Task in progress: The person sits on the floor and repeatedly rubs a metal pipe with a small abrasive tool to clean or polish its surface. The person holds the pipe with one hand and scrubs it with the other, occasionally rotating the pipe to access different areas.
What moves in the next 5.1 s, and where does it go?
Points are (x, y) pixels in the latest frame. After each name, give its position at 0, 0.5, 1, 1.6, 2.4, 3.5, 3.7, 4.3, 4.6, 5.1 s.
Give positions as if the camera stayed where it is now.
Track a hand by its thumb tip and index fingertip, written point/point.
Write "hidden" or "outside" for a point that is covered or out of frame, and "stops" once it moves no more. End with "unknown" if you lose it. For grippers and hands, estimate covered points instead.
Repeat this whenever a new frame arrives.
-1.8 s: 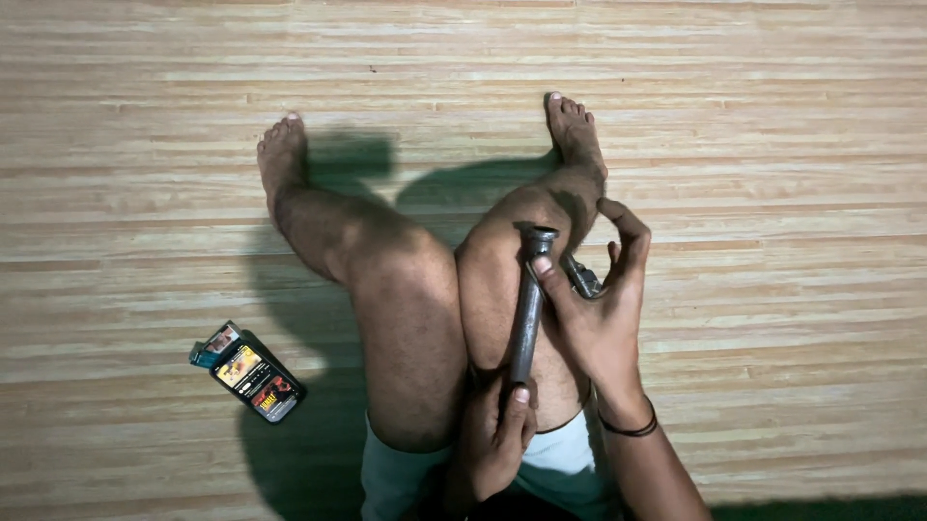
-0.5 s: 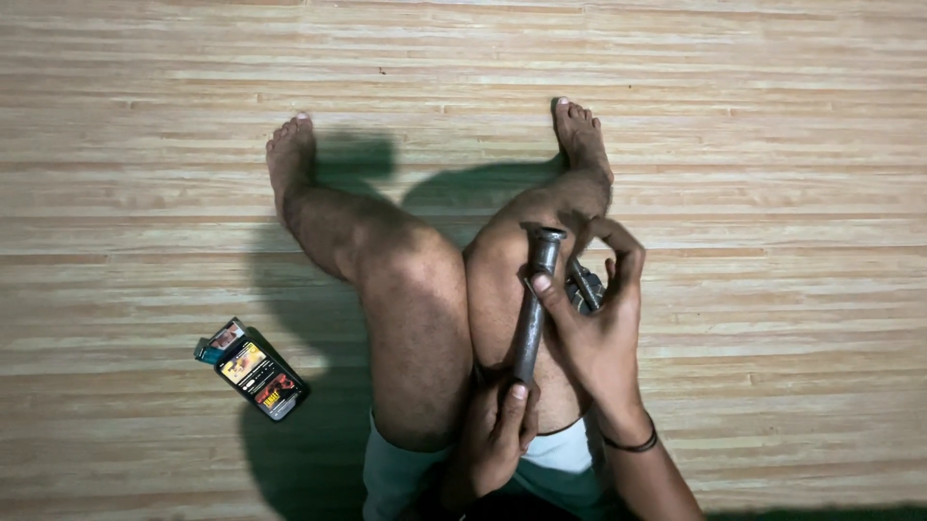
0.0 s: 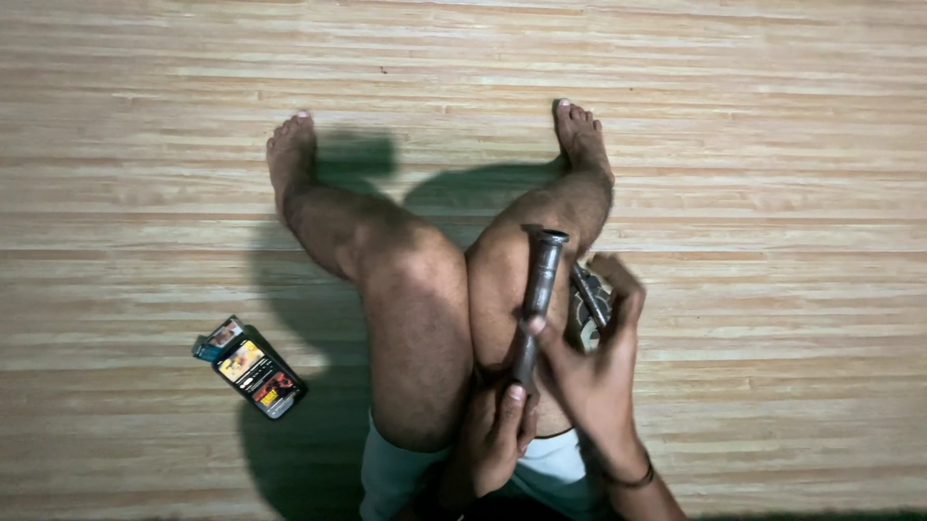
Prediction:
small piece of sandpaper: (524, 324) (516, 372) hidden hidden hidden hidden hidden hidden hidden hidden
left hand: (518, 384)/(527, 434) (516, 383)/(519, 437) (513, 386)/(531, 411) (513, 394)/(518, 394) (512, 387)/(525, 393) (509, 383)/(517, 375) (507, 382)/(526, 393) (509, 383)/(526, 407) (512, 389)/(520, 384) (512, 386)/(524, 426)
right hand: (533, 315)/(595, 268) (525, 362)/(571, 312) (531, 308)/(580, 263) (531, 284)/(586, 237) (518, 340)/(561, 286) (518, 270)/(577, 220) (525, 304)/(573, 256) (531, 274)/(591, 224) (517, 359)/(567, 308) (532, 313)/(584, 265)

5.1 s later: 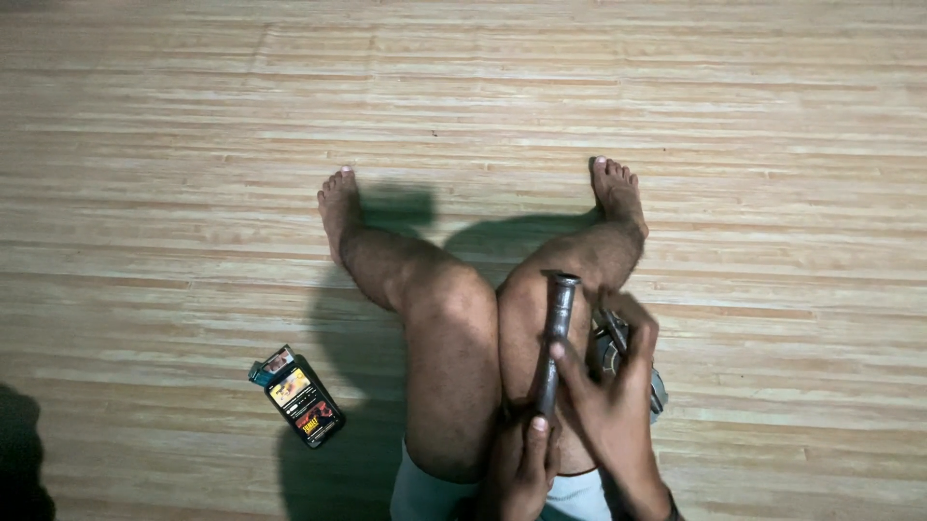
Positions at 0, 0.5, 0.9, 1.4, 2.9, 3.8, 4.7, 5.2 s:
small piece of sandpaper: hidden (552, 303) (536, 389) hidden hidden (543, 343) hidden hidden
left hand: (540, 418)/(551, 460) (540, 419)/(555, 442) (536, 420)/(555, 419) (539, 422)/(549, 421) (538, 418)/(555, 450) (534, 413)/(558, 457) (541, 421)/(559, 448) (538, 418)/(558, 435)
right hand: (559, 342)/(608, 300) (566, 298)/(622, 257) (549, 382)/(591, 341) (560, 326)/(607, 287) (555, 373)/(600, 329) (553, 339)/(608, 294) (565, 339)/(608, 302) (561, 332)/(597, 294)

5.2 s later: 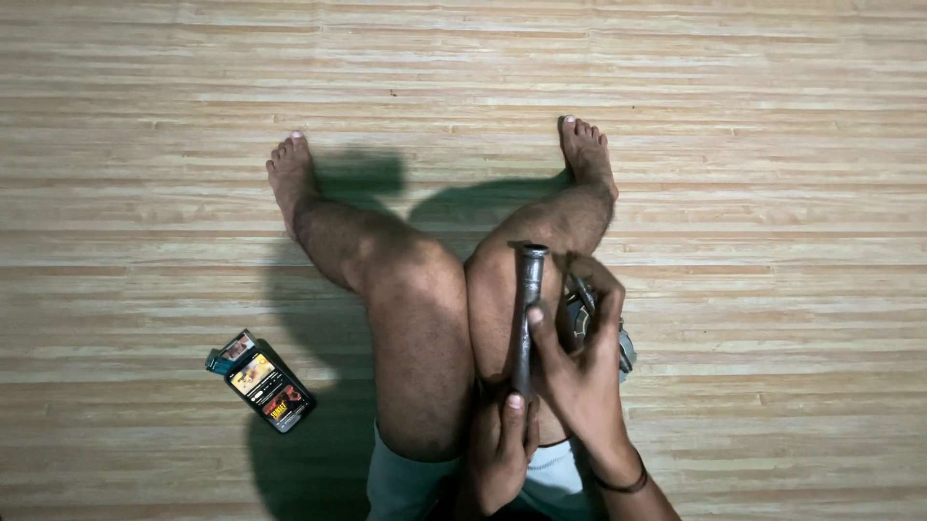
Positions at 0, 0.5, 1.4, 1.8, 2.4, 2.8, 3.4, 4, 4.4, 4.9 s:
small piece of sandpaper: hidden (526, 286) (518, 328) (528, 276) (528, 294) (510, 344) (508, 345) (511, 343) (525, 283) (527, 291)
left hand: (515, 394)/(536, 409) (515, 391)/(538, 423) (515, 390)/(533, 436) stops
right hand: (536, 309)/(573, 266) (535, 281)/(579, 240) (524, 322)/(581, 265) (533, 273)/(605, 213) (530, 289)/(623, 216) (510, 337)/(591, 258) (509, 338)/(587, 266) (514, 335)/(580, 265) (527, 277)/(612, 202) (527, 286)/(619, 210)

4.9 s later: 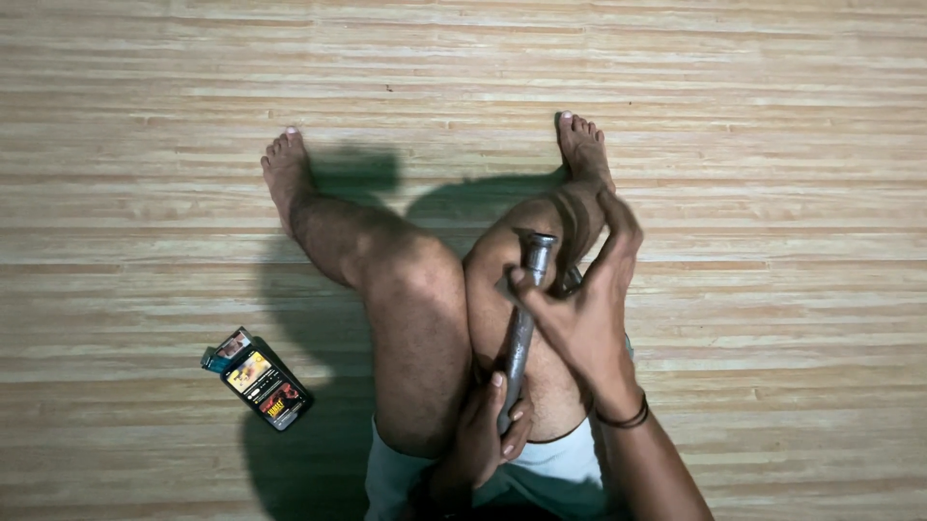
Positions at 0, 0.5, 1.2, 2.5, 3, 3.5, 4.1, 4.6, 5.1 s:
small piece of sandpaper: (513, 281) (502, 314) (510, 276) (508, 270) (503, 317) (517, 276) (511, 260) (491, 341) (511, 271)
left hand: (502, 370)/(521, 423) (502, 373)/(519, 422) (503, 371)/(520, 422) (512, 380)/(528, 401) (525, 381)/(531, 404) (525, 384)/(542, 402) (531, 388)/(535, 389) (526, 395)/(512, 373) (525, 390)/(525, 430)
right hand: (513, 276)/(603, 199) (499, 307)/(590, 228) (508, 275)/(603, 197) (504, 264)/(601, 187) (503, 309)/(594, 229) (518, 274)/(591, 209) (517, 252)/(604, 181) (492, 329)/(576, 245) (518, 259)/(598, 193)

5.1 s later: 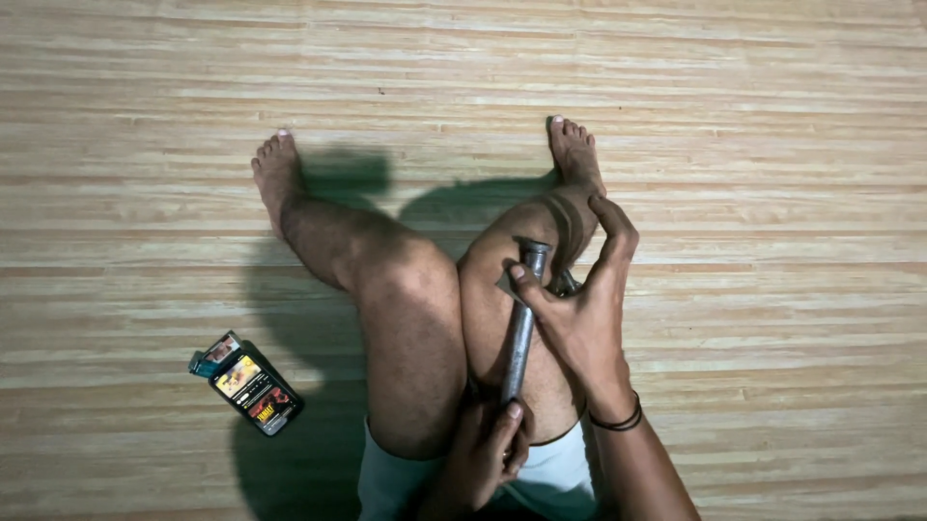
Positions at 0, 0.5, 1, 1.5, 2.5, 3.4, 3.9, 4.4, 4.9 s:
small piece of sandpaper: (508, 281) (497, 323) (491, 341) (505, 289) (502, 311) (497, 287) (487, 333) (501, 275) (495, 269)
left hand: (521, 399)/(522, 441) (520, 397)/(512, 436) (526, 396)/(524, 424) (528, 395)/(531, 414) (528, 395)/(521, 431) (518, 395)/(522, 419) (507, 390)/(516, 383) (508, 386)/(516, 366) (503, 390)/(515, 410)
right hand: (515, 268)/(596, 201) (497, 311)/(585, 238) (492, 329)/(564, 257) (506, 280)/(581, 216) (502, 303)/(582, 229) (501, 271)/(579, 197) (485, 326)/(555, 249) (500, 273)/(581, 199) (500, 259)/(590, 185)

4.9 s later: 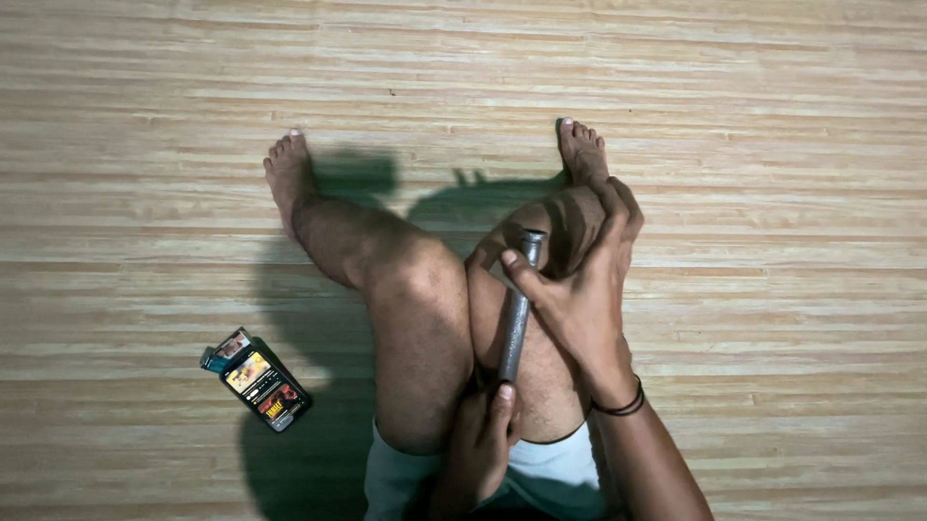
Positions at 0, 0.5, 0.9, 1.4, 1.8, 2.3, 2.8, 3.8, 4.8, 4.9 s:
small piece of sandpaper: (501, 268) (492, 298) (485, 317) (491, 273) (484, 293) (495, 331) (502, 290) (503, 285) (492, 321) (493, 330)
left hand: (507, 389)/(519, 409) (508, 391)/(511, 418) (504, 382)/(507, 419) (505, 379)/(509, 425) (495, 379)/(506, 430) (514, 385)/(513, 425) (518, 389)/(524, 413) (518, 387)/(522, 370) (520, 392)/(512, 368) (520, 393)/(511, 365)
right hand: (506, 258)/(598, 185) (487, 296)/(580, 207) (487, 311)/(566, 225) (486, 267)/(574, 173) (483, 289)/(584, 197) (495, 324)/(579, 240) (497, 287)/(586, 207) (501, 284)/(598, 207) (496, 313)/(561, 242) (494, 322)/(566, 248)

